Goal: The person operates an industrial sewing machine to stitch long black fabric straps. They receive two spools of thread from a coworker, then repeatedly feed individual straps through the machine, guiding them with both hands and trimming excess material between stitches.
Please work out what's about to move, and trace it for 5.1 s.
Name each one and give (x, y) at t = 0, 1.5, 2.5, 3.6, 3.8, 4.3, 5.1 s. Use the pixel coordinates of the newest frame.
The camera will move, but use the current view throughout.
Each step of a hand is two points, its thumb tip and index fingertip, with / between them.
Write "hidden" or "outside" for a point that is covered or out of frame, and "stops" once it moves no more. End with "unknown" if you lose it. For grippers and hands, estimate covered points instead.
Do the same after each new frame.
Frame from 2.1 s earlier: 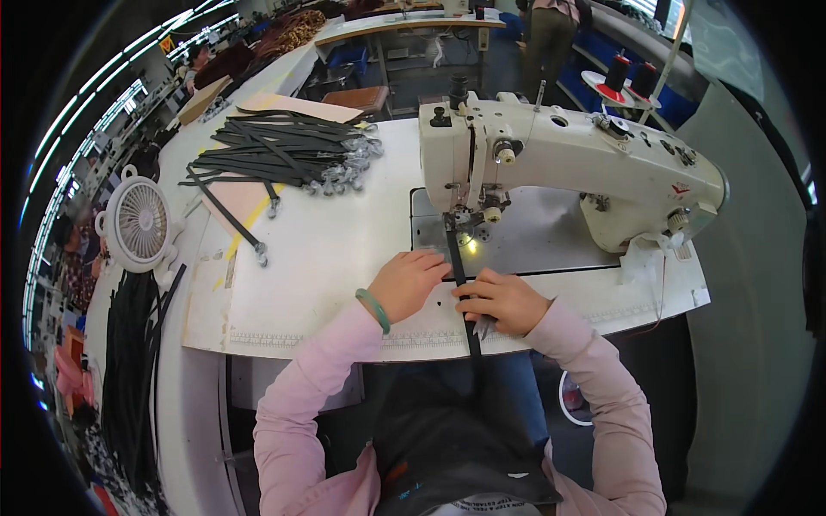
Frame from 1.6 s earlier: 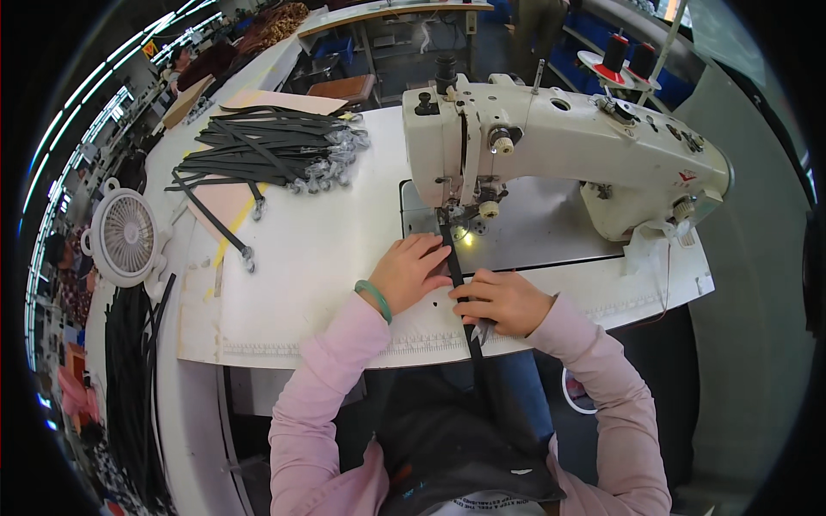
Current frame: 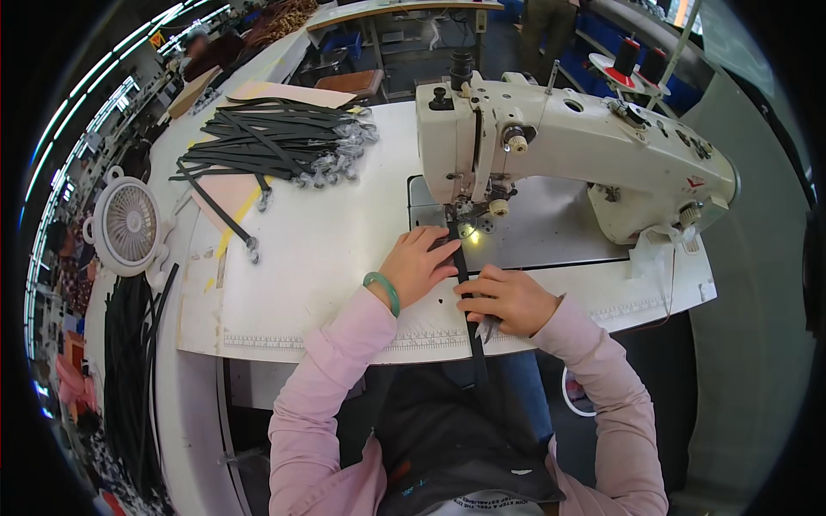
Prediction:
black strap with metal clasp: (462, 273) (457, 243) (450, 212) (367, 174) stops
small thread snips: (488, 328) (481, 299) (571, 273) hidden hidden hidden hidden
right hand: (475, 319)/(470, 308) (487, 289)/(474, 280) (558, 250)/(554, 235) (737, 189)/(734, 193) (736, 199)/(730, 198) (732, 182)/(731, 185) (738, 183)/(738, 183)

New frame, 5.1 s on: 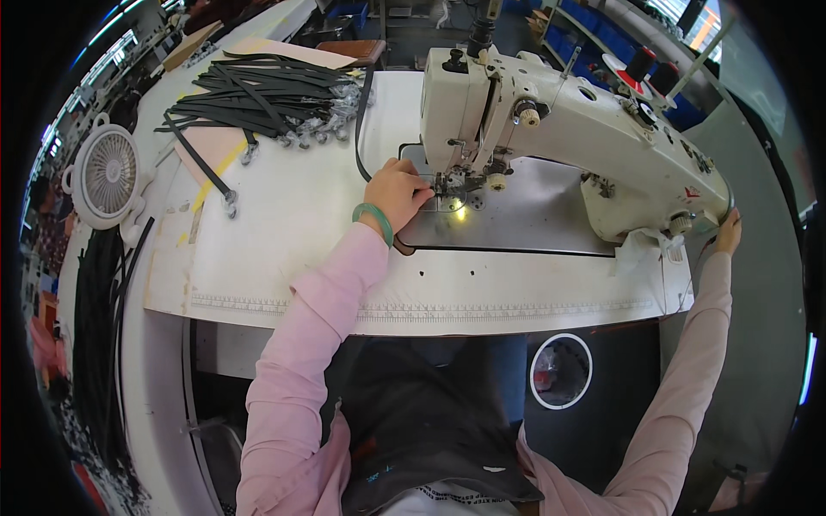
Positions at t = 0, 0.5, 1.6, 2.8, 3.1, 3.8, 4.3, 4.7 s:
black strap with metal clasp: (357, 135) (356, 136) (390, 228) (450, 283) (455, 260) (453, 239) (451, 246) (445, 234)
small thread snips: hidden hidden (563, 292) (466, 312) (467, 314) (476, 303) (469, 307) (455, 302)
left hand: (428, 194)/(427, 190) (419, 195)/(409, 187) (455, 285)/(446, 281) (433, 373)/(425, 362) (421, 296)/(439, 274) (445, 248)/(446, 217) (442, 249)/(443, 219) (426, 246)/(430, 216)
right hand: (733, 207)/(732, 207) (728, 209)/(721, 213) (551, 275)/(551, 269) (462, 305)/(458, 299) (466, 304)/(461, 299) (472, 296)/(455, 288) (465, 302)/(454, 292) (456, 297)/(450, 293)

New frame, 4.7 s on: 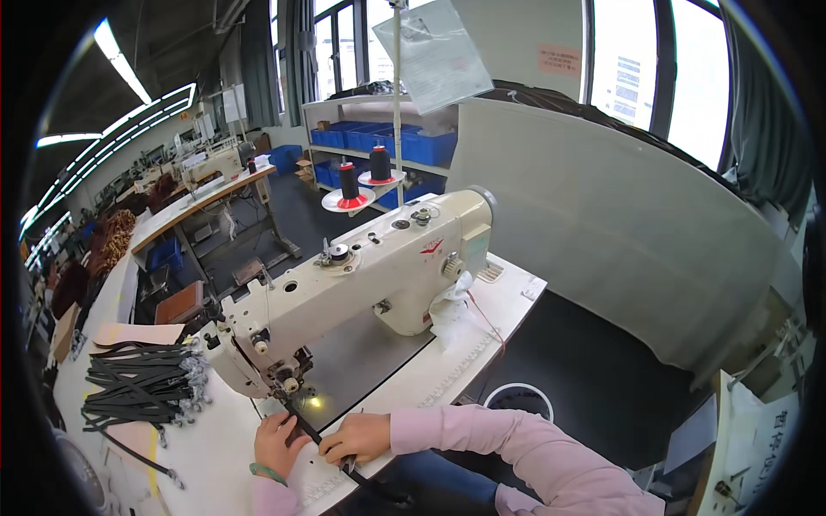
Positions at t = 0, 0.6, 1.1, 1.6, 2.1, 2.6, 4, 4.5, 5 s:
black strap with metal clasp: (307, 428) (304, 435) (305, 434) (305, 436) (301, 431) (287, 415) (281, 404) stops
small thread snips: (348, 464) (357, 461) (356, 458) (357, 460) (366, 458) (347, 436) hidden hidden hidden
sewing machine handwheel: (483, 204) (483, 204) (483, 204) (483, 204) (483, 204) (483, 204) (498, 191) stops
left hand: (307, 443)/(292, 423) (313, 438)/(297, 419) (313, 437)/(297, 417) (311, 438)/(295, 419) (311, 439)/(298, 421) (299, 434)/(298, 421) (296, 422)/(295, 412) stops
right hand: (347, 461)/(339, 462) (353, 457)/(336, 459) (352, 456)/(335, 457) (347, 459)/(336, 458) (361, 456)/(339, 457) (345, 432)/(319, 434) (505, 207)/(498, 212) (500, 194)/(498, 201) (495, 179)/(500, 178)

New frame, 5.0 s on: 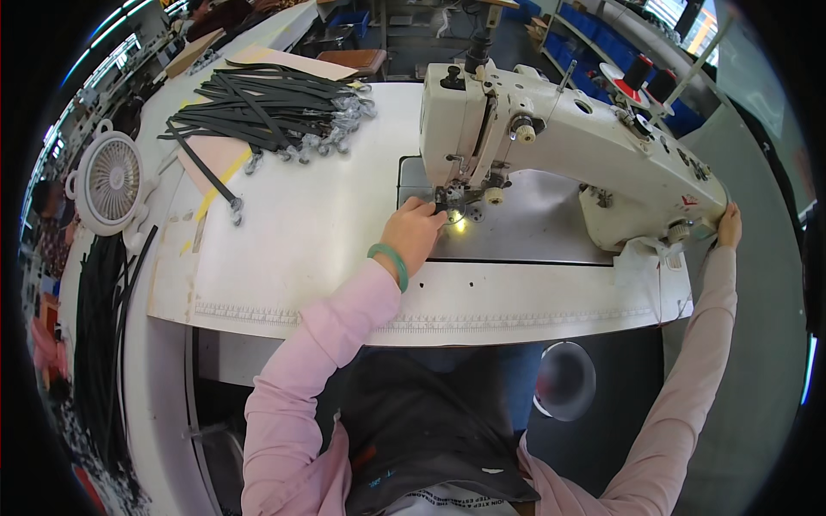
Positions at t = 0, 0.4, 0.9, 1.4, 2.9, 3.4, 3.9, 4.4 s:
black strap with metal clasp: (440, 201) (438, 201) (441, 200) (434, 201) (432, 197) (416, 126) (408, 125) (408, 125)
black strap with metal clasp: (201, 165) (201, 165) (201, 165) (201, 165) (201, 165) (201, 165) (183, 190) (418, 380)
left hand: (429, 228)/(438, 218) (429, 229)/(438, 216) (432, 228)/(441, 214) (427, 228)/(433, 221) (419, 224)/(426, 211) (405, 186)/(405, 181) (256, 237)/(260, 229) (391, 290)/(394, 297)
right hand: (727, 197)/(728, 200) (723, 214)/(716, 215) (724, 222)/(717, 220) (715, 217)/(708, 218) (720, 218)/(717, 215) (715, 221)/(710, 216) (684, 239)/(668, 233) (455, 398)/(440, 399)

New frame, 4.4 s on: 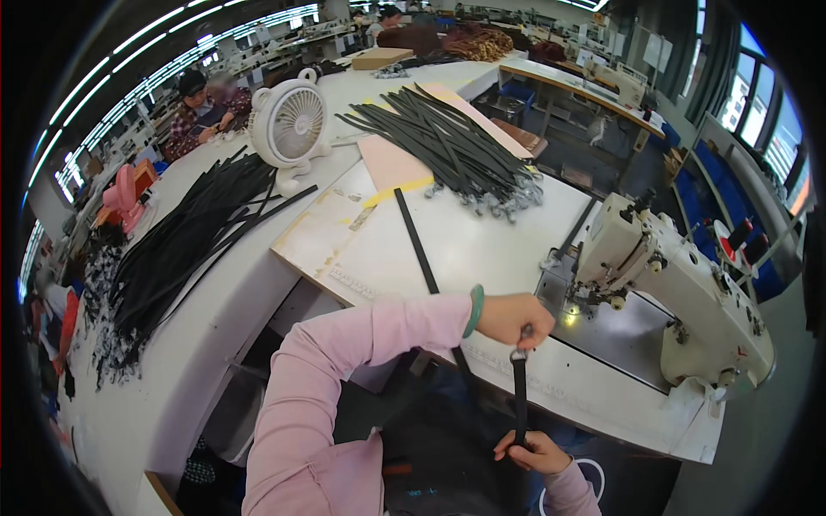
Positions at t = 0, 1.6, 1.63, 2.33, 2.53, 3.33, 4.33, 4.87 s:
black strap with metal clasp: (520, 406) (541, 370) (546, 372) (540, 369) (541, 371) stops
left hand: (515, 341)/(517, 346) (544, 319)/(560, 308) (545, 320)/(562, 309) (542, 322)/(559, 312) (542, 321)/(560, 311) (546, 324)/(563, 312) (536, 319)/(555, 307) (544, 319)/(560, 306)
right hand: (511, 448)/(495, 446) (780, 347)/(779, 352) (779, 344)/(778, 350) (770, 372)/(765, 374) (762, 386)/(760, 384) (780, 371)/(778, 374) (766, 369)/(759, 369) (780, 355)/(782, 354)

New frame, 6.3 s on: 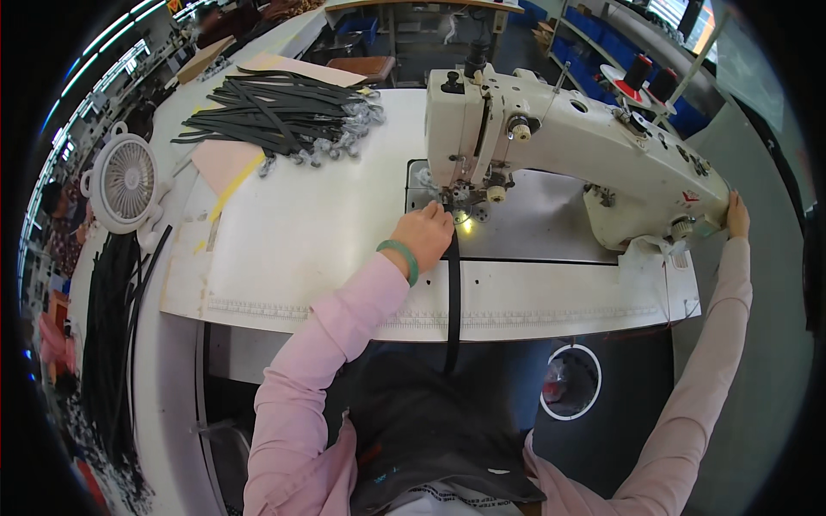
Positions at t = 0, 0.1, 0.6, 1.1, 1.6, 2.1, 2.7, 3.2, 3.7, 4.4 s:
black strap with metal clasp: hidden hidden hidden hidden hidden (439, 125) (387, 155) (388, 156) (349, 116) (106, 370)
black strap with metal clasp: (454, 303) (452, 303) (458, 301) (454, 288) (452, 276) (455, 268) (456, 296) (453, 278) (453, 264) (445, 260)
small thread snips: hidden hidden hidden (477, 328) (476, 323) (500, 289) (482, 298) (468, 306) stops
left hand: (438, 233)/(443, 218) (435, 233)/(439, 218) (434, 243)/(443, 229) (435, 246)/(444, 230) (411, 214)/(426, 196) (438, 133)/(435, 122) (396, 237)/(390, 197) (397, 240)/(395, 201) (330, 182)/(328, 145) (102, 470)/(109, 467)
right hand: (734, 191)/(736, 191) (728, 190)/(727, 194) (719, 219)/(723, 213) (461, 326)/(451, 311) (466, 324)/(450, 305) (477, 288)/(469, 268) (445, 230)/(445, 215) (461, 298)/(445, 285) stops

